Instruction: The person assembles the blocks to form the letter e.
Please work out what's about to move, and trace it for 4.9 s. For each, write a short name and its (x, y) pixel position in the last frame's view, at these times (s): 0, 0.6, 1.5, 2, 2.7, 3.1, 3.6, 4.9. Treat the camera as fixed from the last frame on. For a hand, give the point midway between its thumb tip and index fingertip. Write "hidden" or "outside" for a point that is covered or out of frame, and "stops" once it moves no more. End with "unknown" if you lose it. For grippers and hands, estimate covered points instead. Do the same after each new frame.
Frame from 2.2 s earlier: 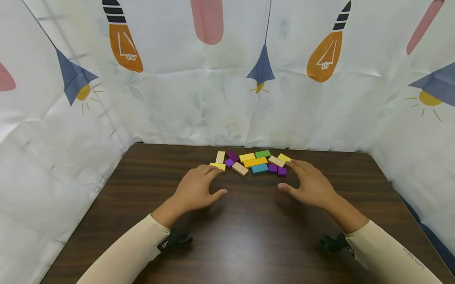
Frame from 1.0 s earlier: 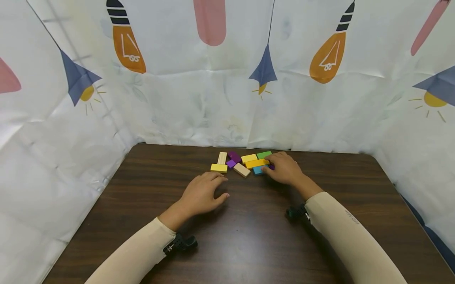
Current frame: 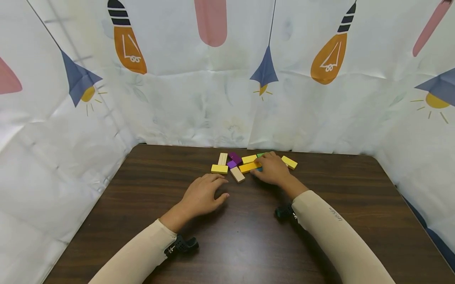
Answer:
long orange-yellow block: (250, 166) (249, 168) (252, 171) (253, 185) (256, 201) (255, 207) stops
left hand: (221, 190) (220, 189) (221, 190) (224, 193) (232, 202) (235, 206) (238, 211) (240, 212)
right hand: (247, 167) (244, 169) (248, 173) (249, 189) (251, 205) (251, 211) (250, 212) (257, 177)

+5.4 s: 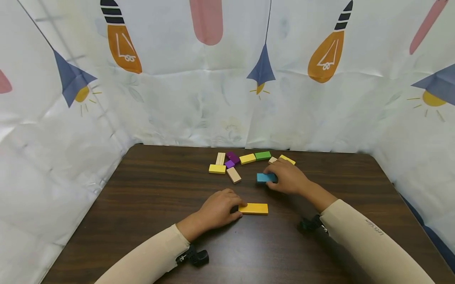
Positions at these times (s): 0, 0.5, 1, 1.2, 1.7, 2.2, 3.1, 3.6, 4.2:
blue block: (265, 178) (272, 191) (278, 201) (279, 205) (278, 209) stops
right hand: (259, 180) (268, 194) (272, 203) (273, 208) (272, 213) (271, 213) (283, 169) (281, 163) (288, 167)

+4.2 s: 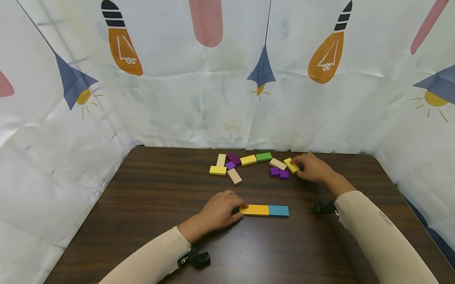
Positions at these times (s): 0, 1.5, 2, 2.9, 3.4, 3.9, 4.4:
short yellow block: (291, 166) (296, 170) (294, 179) (287, 192) (286, 194) stops
right hand: (289, 168) (289, 171) (287, 180) (281, 193) (280, 192) stops

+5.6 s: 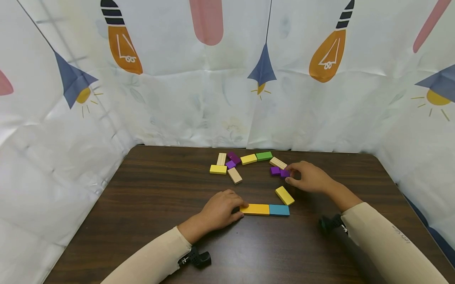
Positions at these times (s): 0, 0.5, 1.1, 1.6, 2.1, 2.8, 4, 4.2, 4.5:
striped natural wood block: (278, 163) (278, 163) (278, 163) (279, 161) (276, 162) (268, 177) (265, 184) stops
right hand: (281, 177) (278, 163) (275, 164) (276, 164) (273, 165) (264, 179) (262, 185) stops

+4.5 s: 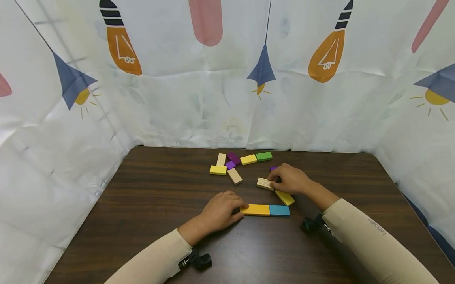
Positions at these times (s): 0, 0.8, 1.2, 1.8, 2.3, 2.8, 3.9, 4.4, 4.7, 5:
plain tan wood block: (235, 176) (235, 176) (235, 176) (235, 176) (235, 176) (234, 176) (241, 177) (243, 179) (245, 181) (247, 182)
right hand: (263, 185) (262, 187) (263, 187) (256, 180) (243, 175) (232, 178) (236, 179) (238, 181) (240, 182) (241, 183)

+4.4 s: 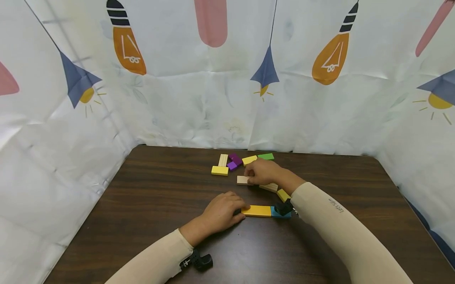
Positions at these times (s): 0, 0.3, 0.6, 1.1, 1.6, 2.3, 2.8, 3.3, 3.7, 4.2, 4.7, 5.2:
right hand: (240, 181) (242, 183) (243, 184) (244, 184) (244, 181) (260, 192) (267, 212) (268, 220) stops

